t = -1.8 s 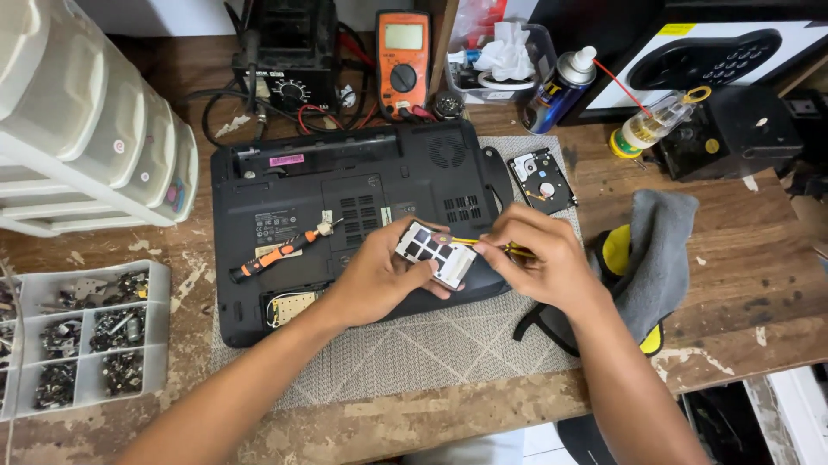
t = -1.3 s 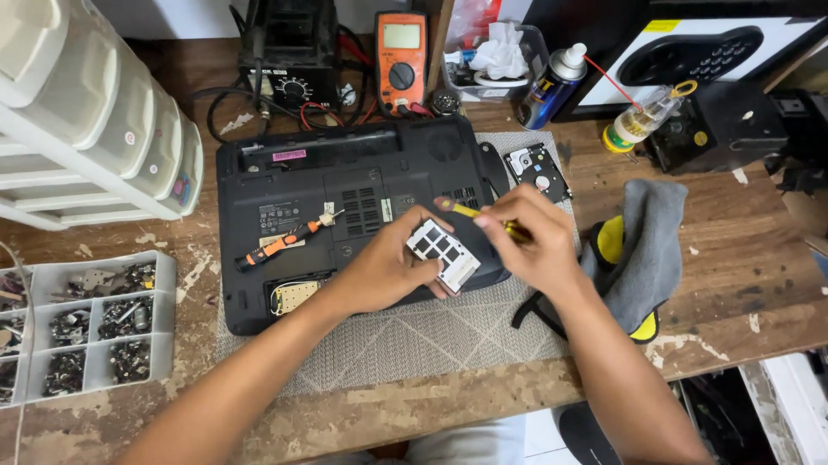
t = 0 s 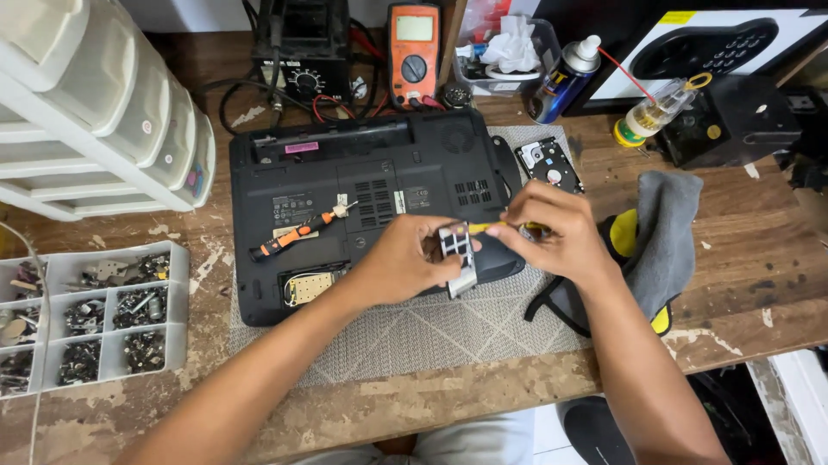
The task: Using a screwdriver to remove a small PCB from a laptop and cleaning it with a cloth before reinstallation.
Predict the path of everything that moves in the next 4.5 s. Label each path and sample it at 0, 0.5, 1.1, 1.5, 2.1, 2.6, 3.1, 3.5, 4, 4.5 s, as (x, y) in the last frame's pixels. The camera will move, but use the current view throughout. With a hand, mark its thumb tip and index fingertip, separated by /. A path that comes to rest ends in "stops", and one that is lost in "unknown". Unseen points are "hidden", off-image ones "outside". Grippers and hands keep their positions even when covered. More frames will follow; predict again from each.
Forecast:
small laptop cover panel with silver grid backing: (458, 257) (445, 246) (437, 245) (437, 239) (452, 234) (443, 230) (445, 231) (446, 232) (444, 230) (453, 216)
small yellow-handled brush: (492, 227) (509, 221) (476, 218) (485, 215) (511, 214) (508, 209) (512, 212) (508, 214) (504, 215) (515, 206)
left hand: (459, 265)/(470, 236) (455, 231)/(481, 236) (445, 235)/(476, 216) (445, 232)/(469, 228) (460, 238)/(472, 215) (451, 232)/(458, 212) (452, 233)/(459, 212) (466, 251)/(466, 215) (453, 247)/(463, 215) (429, 226)/(474, 209)
right hand: (489, 221)/(505, 227) (502, 215)/(518, 222) (467, 212)/(489, 230) (478, 205)/(499, 227) (493, 206)/(512, 215) (496, 204)/(525, 218) (500, 206)/(524, 218) (499, 206)/(521, 220) (489, 207)/(508, 216) (504, 200)/(529, 211)

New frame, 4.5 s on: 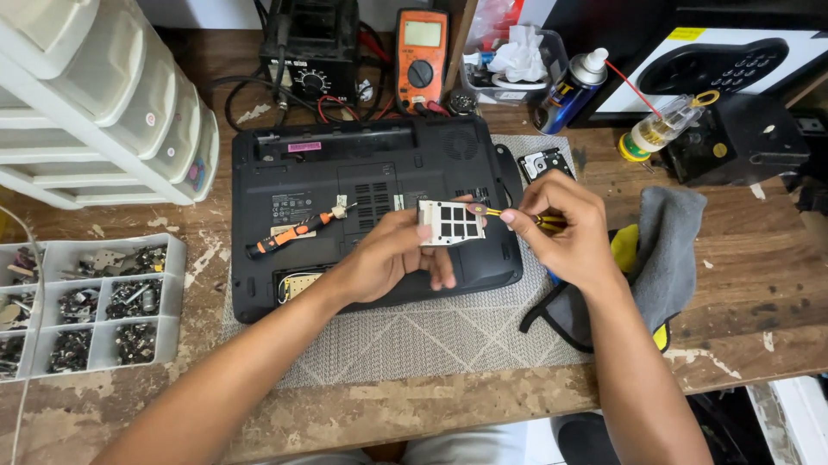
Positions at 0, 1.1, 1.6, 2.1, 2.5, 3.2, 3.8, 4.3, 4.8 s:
small laptop cover panel with silver grid backing: (452, 222) (461, 255) (455, 222) (452, 218) (456, 221) (453, 217) (448, 212) (455, 220) (455, 216)
small yellow-handled brush: (515, 216) (480, 242) (490, 251) (489, 249) (488, 247) (497, 243) (504, 238) (504, 224) (497, 243)
left hand: (426, 232)/(473, 217) (443, 245)/(468, 242) (461, 277)/(450, 177) (459, 271)/(444, 178) (459, 275)/(445, 180) (461, 268)/(443, 175) (457, 262)/(436, 174) (459, 272)/(446, 178) (461, 269)/(444, 175)
right hand: (504, 209)/(528, 222) (470, 234)/(500, 251) (471, 246)/(503, 259) (474, 241)/(503, 254) (471, 240)/(497, 250) (484, 239)/(511, 247) (491, 235)/(517, 242) (496, 216)/(525, 233) (482, 240)/(510, 246)

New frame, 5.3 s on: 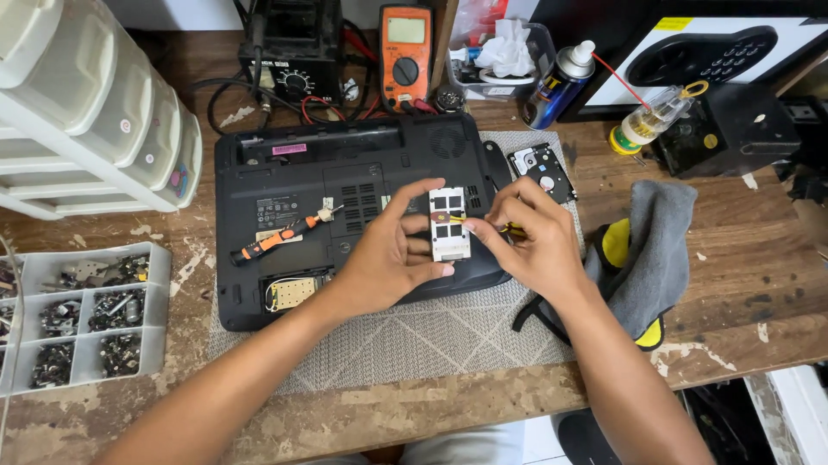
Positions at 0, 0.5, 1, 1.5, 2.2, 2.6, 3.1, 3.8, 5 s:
small yellow-handled brush: (483, 223) (492, 213) (495, 224) (515, 181) (511, 233) stops
gray and yellow microfiber cloth: (640, 265) (640, 265) (640, 265) (640, 265) (640, 265) (640, 265) (635, 274) (531, 272) (516, 282)
left hand: (452, 276)/(442, 180) (446, 278)/(447, 189) (448, 269)/(431, 179) (447, 267)/(436, 178) (432, 261)/(441, 177) (445, 251)/(441, 176) (438, 252)/(439, 176) (437, 247)/(429, 177) (453, 282)/(446, 193)
right hand: (471, 216)/(494, 230) (482, 204)/(508, 222) (486, 216)/(512, 231) (515, 187)/(523, 187) (513, 208)/(521, 197) (684, 174)/(734, 171) (615, 191)/(639, 199) (437, 200)/(451, 173) (450, 210)/(438, 200)

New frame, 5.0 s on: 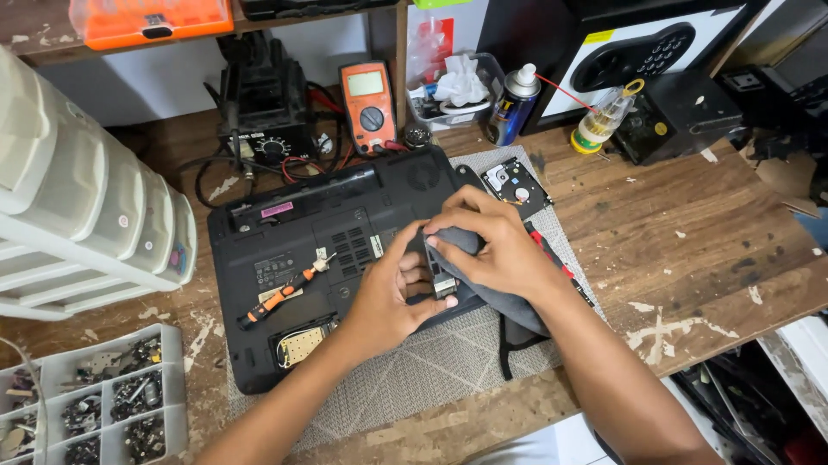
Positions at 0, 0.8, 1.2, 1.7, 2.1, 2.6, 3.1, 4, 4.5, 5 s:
small laptop cover panel with silver grid backing: (441, 265) (438, 263) (424, 252) (426, 253) (427, 251) (433, 257) (433, 253) (436, 259) (435, 254) (422, 243)
gray and yellow microfiber cloth: (505, 297) (499, 297) (510, 310) (511, 310) (522, 300) (516, 296) (513, 296) (491, 299) (496, 296) (504, 297)
left hand: (452, 305)/(430, 223) (447, 300)/(426, 225) (444, 297)/(418, 217) (440, 304)/(419, 216) (443, 297)/(419, 210) (445, 302)/(425, 214) (440, 294)/(429, 210) (441, 303)/(429, 218) (441, 299)/(425, 216) (443, 288)/(404, 208)
right hand: (435, 239)/(422, 233) (433, 237)/(427, 224) (444, 281)/(436, 251) (446, 287)/(433, 267) (463, 273)/(455, 249) (453, 240)/(454, 227) (448, 239)/(458, 224) (442, 234)/(452, 222) (446, 234)/(447, 216) (449, 246)/(442, 230)

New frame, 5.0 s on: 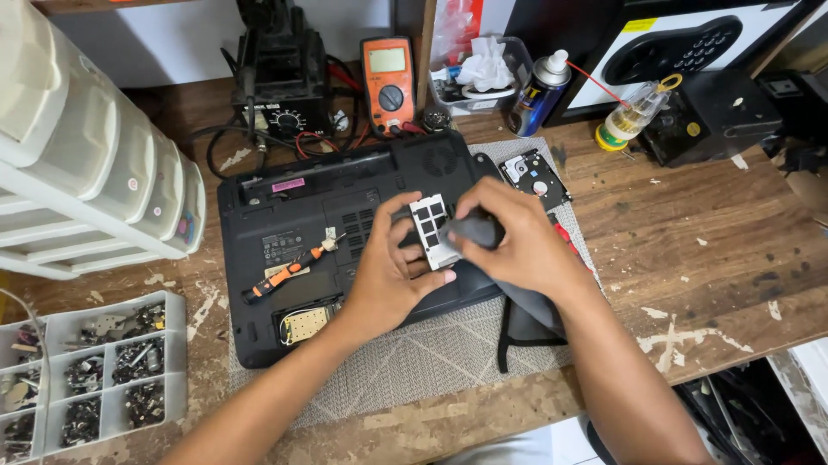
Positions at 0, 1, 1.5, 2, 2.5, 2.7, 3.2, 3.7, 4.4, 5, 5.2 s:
small laptop cover panel with silver grid backing: (435, 231) (436, 229) (439, 228) (435, 247) (431, 246) (432, 247) (437, 256) (435, 261) (437, 262) (442, 258) (439, 255)
gray and yellow microfiber cloth: (521, 294) (530, 288) (525, 297) (522, 300) (525, 289) (522, 276) (511, 287) (495, 293) (491, 291) (503, 298) (510, 304)
left hand: (453, 279)/(419, 194) (452, 273)/(414, 190) (436, 258)/(418, 185) (453, 304)/(415, 183) (448, 296)/(419, 192) (448, 294)/(424, 200) (454, 310)/(436, 207) (453, 309)/(431, 207) (457, 312)/(435, 211) (467, 302)/(436, 204) (466, 300)/(434, 207)
right hand: (462, 237)/(457, 220) (457, 242)/(453, 200) (457, 228)/(451, 221) (461, 238)/(452, 243) (477, 245)/(466, 201) (479, 216)/(478, 191) (451, 228)/(448, 206) (438, 226)/(439, 209) (437, 222)/(436, 207) (446, 229)/(436, 226) (447, 252)/(431, 254)

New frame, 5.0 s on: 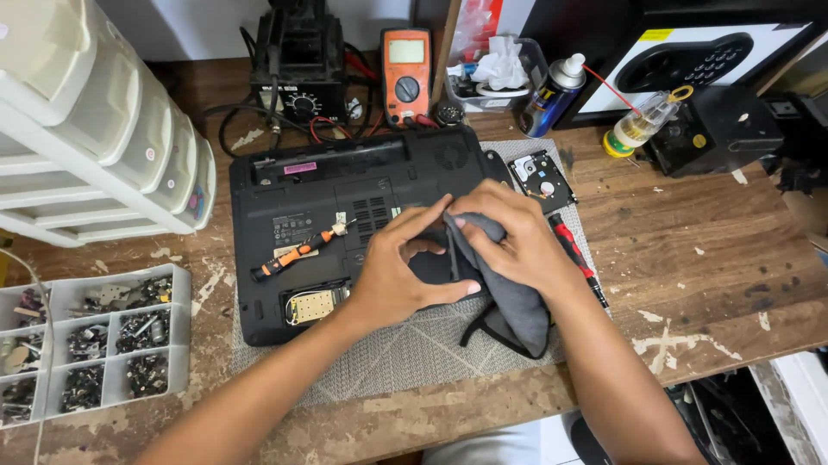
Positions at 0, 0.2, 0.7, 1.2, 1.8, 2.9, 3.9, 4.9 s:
small laptop cover panel with silver grid backing: (453, 248) (450, 245) (451, 243) (455, 249) (451, 237) (462, 255) (457, 253) (432, 218)
gray and yellow microfiber cloth: (511, 289) (519, 296) (524, 295) (509, 288) (528, 306) (526, 293) (516, 280) (511, 278)
left hand: (476, 292)/(451, 194) (475, 290)/(448, 198) (477, 301)/(452, 197) (476, 301)/(451, 202) (473, 298)/(452, 201) (452, 246)/(445, 238) (446, 243)/(441, 236) (428, 221)/(416, 200)
right hand: (459, 220)/(450, 215) (460, 242)/(444, 242) (468, 248)/(465, 236) (454, 214)/(454, 207) (459, 271)/(456, 266) (483, 239)/(486, 231) (494, 199)/(501, 194) (484, 189)/(487, 181)

